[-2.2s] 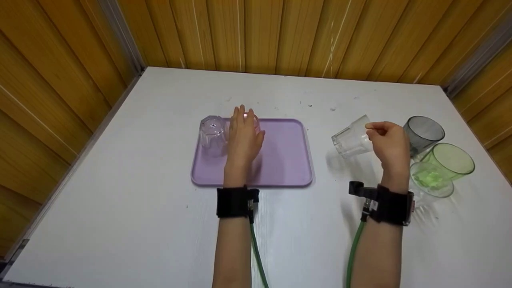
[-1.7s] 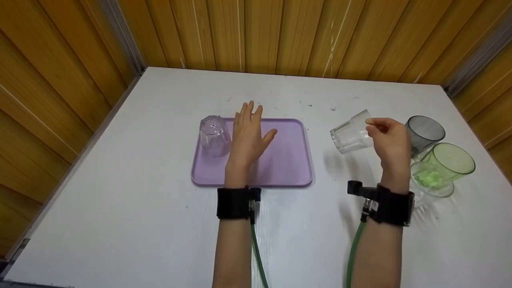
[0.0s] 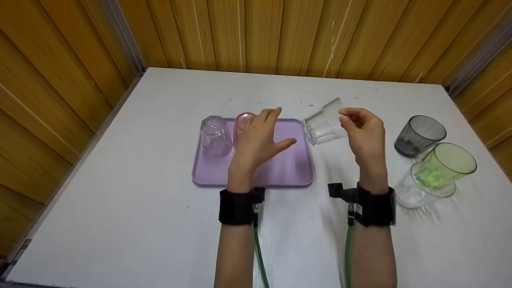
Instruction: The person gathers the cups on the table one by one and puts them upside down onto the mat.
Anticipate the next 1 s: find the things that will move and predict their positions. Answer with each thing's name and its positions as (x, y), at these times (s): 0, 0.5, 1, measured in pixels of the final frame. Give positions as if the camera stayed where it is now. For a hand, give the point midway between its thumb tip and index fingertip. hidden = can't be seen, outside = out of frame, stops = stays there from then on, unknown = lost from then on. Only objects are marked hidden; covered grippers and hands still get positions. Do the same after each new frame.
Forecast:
left hand: (291, 127) (297, 129) (302, 130)

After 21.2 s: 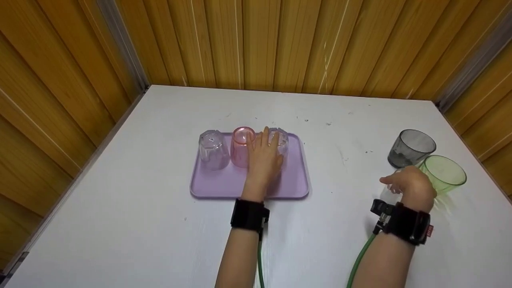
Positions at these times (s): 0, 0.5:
wide clear patterned glass: (404, 194) (389, 186)

